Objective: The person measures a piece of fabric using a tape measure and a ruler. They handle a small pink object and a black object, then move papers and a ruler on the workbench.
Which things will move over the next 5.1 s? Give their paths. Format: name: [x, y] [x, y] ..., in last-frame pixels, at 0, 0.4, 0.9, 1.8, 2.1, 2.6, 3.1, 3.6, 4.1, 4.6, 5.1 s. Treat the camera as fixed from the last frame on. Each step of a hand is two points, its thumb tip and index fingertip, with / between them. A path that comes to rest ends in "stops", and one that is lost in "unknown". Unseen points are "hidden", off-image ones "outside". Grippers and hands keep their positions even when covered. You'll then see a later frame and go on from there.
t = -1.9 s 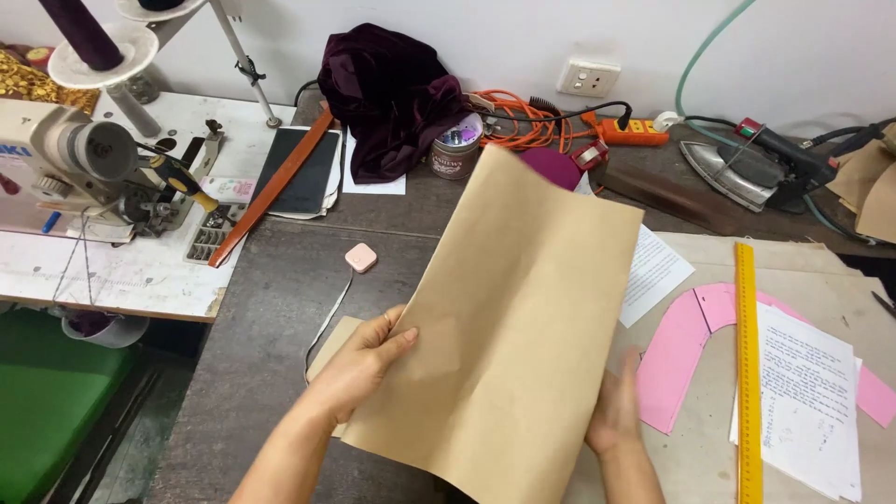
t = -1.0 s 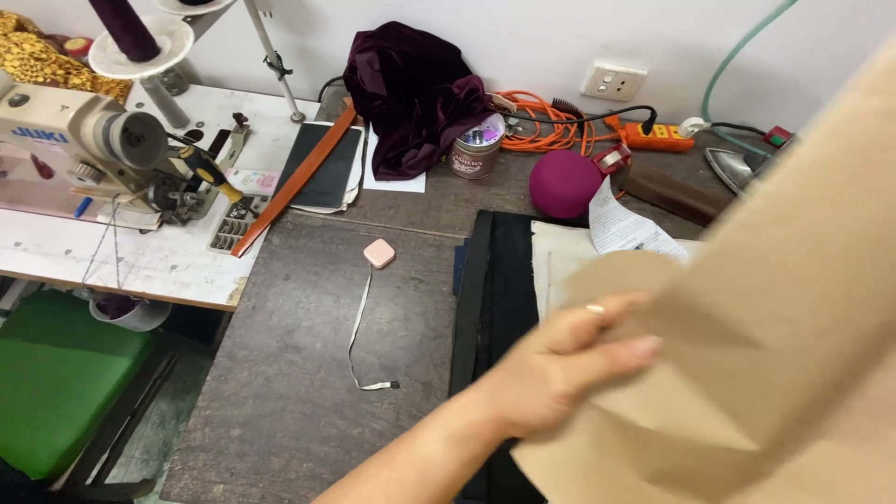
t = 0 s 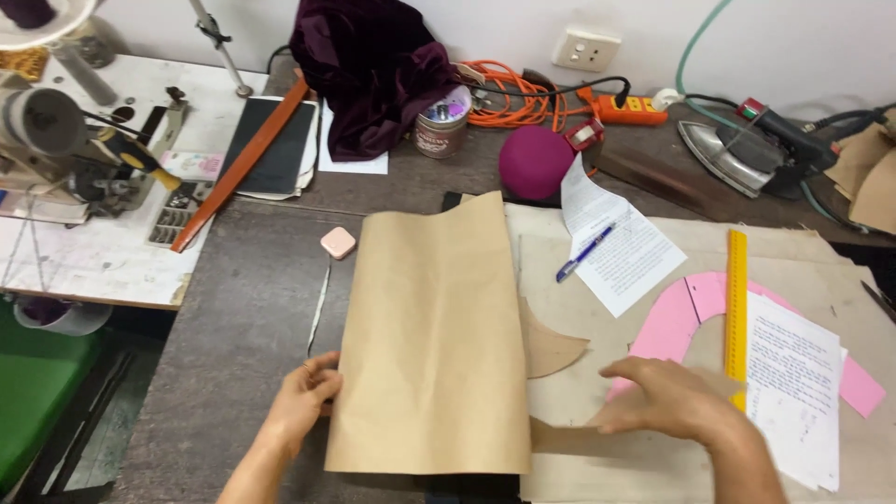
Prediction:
brown paper pattern pieces: [431, 343] [431, 344] [430, 344] [447, 341] [450, 347] [484, 288] [537, 325] [534, 301] stops
pink retractable tape measure: [337, 242] [337, 242] [337, 242] [337, 242] [337, 242] [337, 242] [337, 242] [348, 241] [351, 309] [261, 378] [83, 436]
left hand: [342, 380]/[345, 360] outside/[555, 420] [477, 500]/[480, 411] [392, 397]/[401, 378] [414, 433]/[404, 391] [442, 354]/[503, 347] [408, 361]/[411, 367] [359, 261]/[341, 241] [355, 307]/[360, 294] [290, 372]/[302, 342] [135, 418]/[164, 383]
right hand: [602, 430]/[604, 371] [690, 422]/[690, 422] [613, 403]/[625, 391] [550, 432]/[569, 393] [569, 423]/[544, 393] [523, 446]/[512, 353] [455, 434]/[460, 368] [443, 305]/[432, 308] [373, 317]/[367, 301] [339, 368]/[327, 368] [247, 401]/[239, 405]

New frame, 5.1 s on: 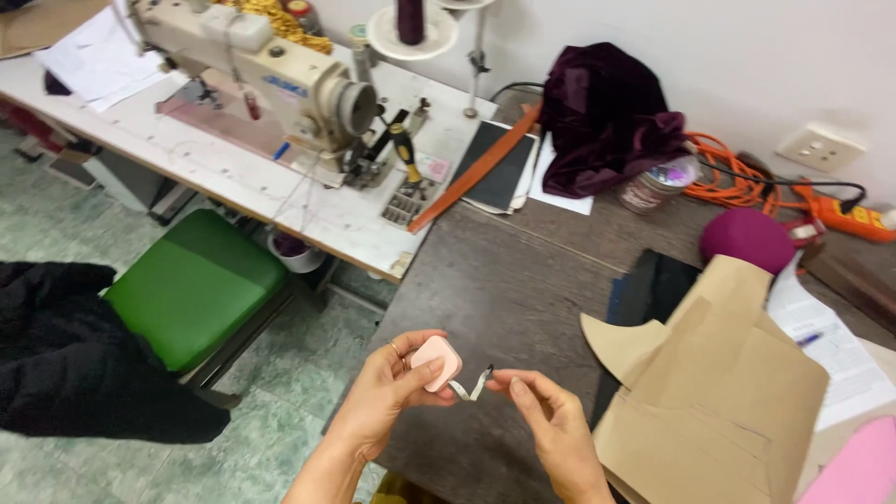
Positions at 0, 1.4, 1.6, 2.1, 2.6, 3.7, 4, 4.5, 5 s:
pink retractable tape measure: [435, 363] [53, 343] outside outside [7, 91] outside outside outside outside
left hand: [440, 360]/[442, 339] [124, 349]/[154, 324] [57, 336]/[100, 312] [18, 259]/[65, 249] [77, 130]/[94, 133] [108, 65]/[98, 59] [85, 41]/[78, 34] [90, 46]/[82, 34] [102, 50]/[95, 42]
right hand: [514, 379]/[493, 379] [214, 289]/[201, 312] [156, 285]/[156, 284] [63, 262]/[58, 286] [143, 120]/[132, 127] [158, 31]/[163, 42] [165, 49]/[171, 50] [183, 56]/[186, 58] [194, 60]/[194, 64]

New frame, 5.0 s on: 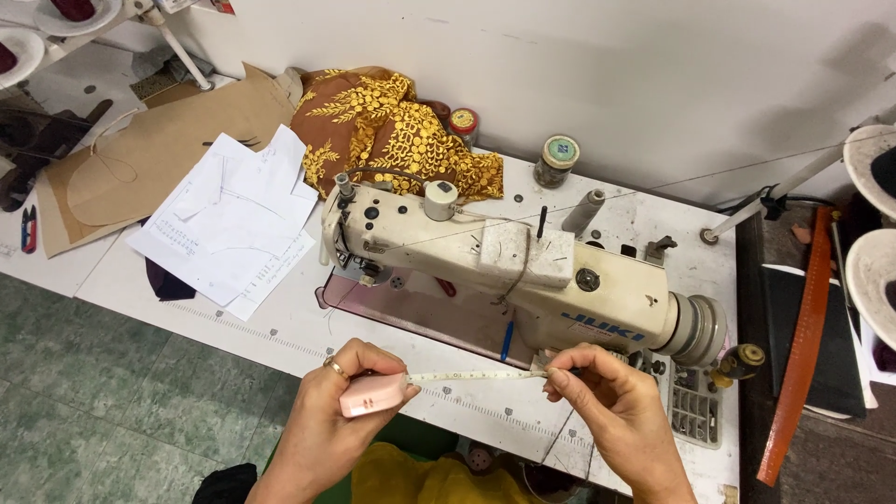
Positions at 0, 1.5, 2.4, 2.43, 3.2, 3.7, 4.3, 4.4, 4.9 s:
pink retractable tape measure: [374, 395] [409, 398] [409, 402] [409, 402] [408, 402] [411, 394] stops
left hand: [414, 393]/[398, 380] [417, 391]/[426, 365] [419, 402]/[433, 364] [416, 403]/[432, 365] [412, 401]/[431, 367] [417, 395]/[434, 360] [424, 394]/[438, 364] [424, 395]/[436, 362] [425, 394]/[427, 357]
right hand: [554, 376]/[546, 376] [457, 408]/[446, 367] [438, 419]/[438, 424] [440, 418]/[441, 417] [450, 408]/[448, 390] [443, 414]/[446, 402] [446, 407]/[446, 407] [450, 402]/[449, 404] [451, 395]/[450, 392]

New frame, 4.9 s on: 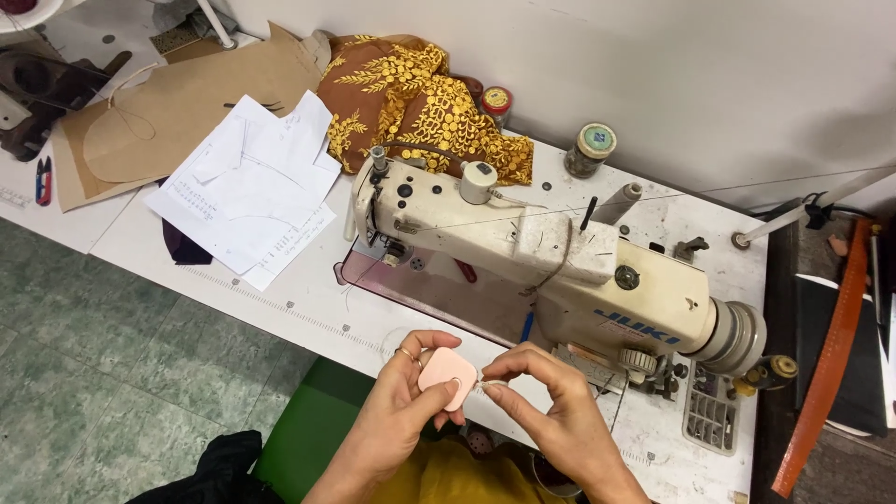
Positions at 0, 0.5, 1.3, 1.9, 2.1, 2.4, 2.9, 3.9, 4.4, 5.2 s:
pink retractable tape measure: [448, 378] [444, 381] [442, 383] [398, 370] [397, 364] [425, 374] [424, 377] [420, 378] [420, 381] [427, 384]
left hand: [456, 382]/[459, 344] [451, 384]/[454, 349] [447, 385]/[455, 354] [429, 406]/[417, 344] [416, 382]/[411, 334] [429, 375]/[442, 342] [430, 384]/[445, 344] [425, 383]/[438, 347] [428, 385]/[439, 347] [429, 378]/[450, 350]
right hand: [488, 385]/[485, 382] [479, 399]/[479, 378] [480, 396]/[477, 392] [599, 354]/[592, 349] [603, 350]/[598, 348] [476, 400]/[465, 350] [477, 394]/[468, 354] [491, 383]/[478, 351] [489, 381]/[475, 356] [457, 420]/[456, 395]

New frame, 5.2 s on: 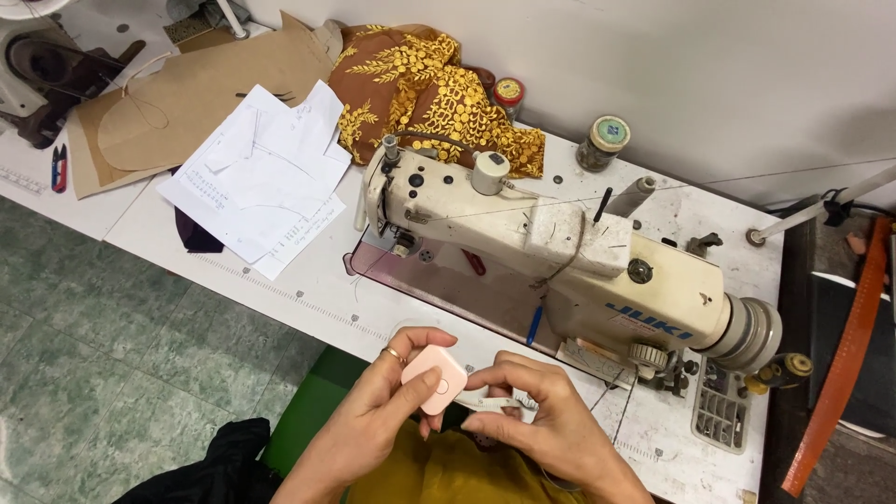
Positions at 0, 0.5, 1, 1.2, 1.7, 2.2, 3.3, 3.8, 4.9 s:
pink retractable tape measure: [434, 378] [365, 354] [430, 366] [431, 369] [428, 369] [428, 371] [429, 375] [435, 371] [484, 369]
left hand: [437, 373]/[458, 345] [366, 346]/[387, 321] [434, 369]/[451, 332] [437, 374]/[454, 337] [436, 374]/[448, 335] [436, 375]/[449, 338] [435, 382]/[453, 347] [442, 384]/[448, 344] [486, 394]/[478, 335]
right hand: [464, 415]/[463, 390] [719, 327]/[723, 325] [502, 386]/[490, 352] [514, 373]/[500, 353] [521, 368]/[503, 357] [518, 369]/[500, 363] [515, 375]/[498, 369] [463, 416]/[457, 431] [495, 384]/[493, 371]

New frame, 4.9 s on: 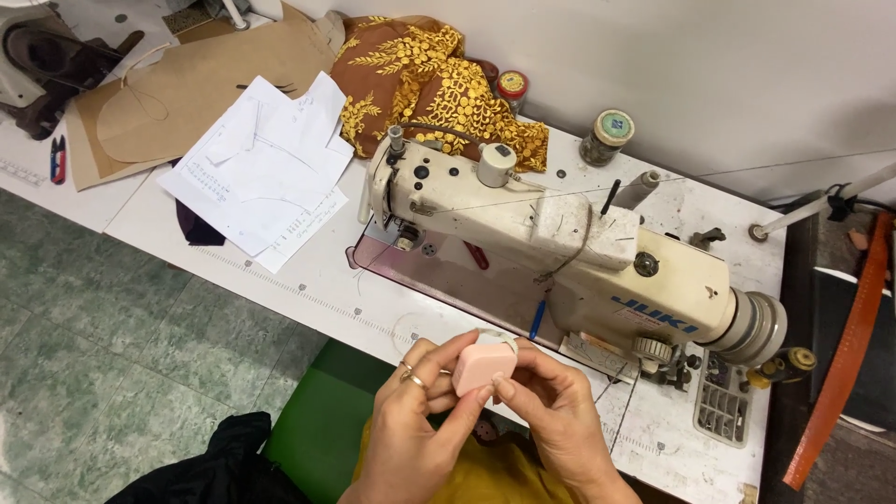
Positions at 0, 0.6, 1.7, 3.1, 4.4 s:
pink retractable tape measure: [484, 367] [494, 376] [460, 406] [450, 361] [543, 413]
left hand: [487, 392]/[479, 333] [494, 393]/[485, 340] [454, 360]/[508, 400] [451, 367]/[456, 346] [582, 426]/[570, 426]
right hand: [496, 381]/[494, 368] [508, 386]/[493, 363] [516, 364]/[489, 338] [571, 438]/[554, 428] [599, 422]/[592, 433]

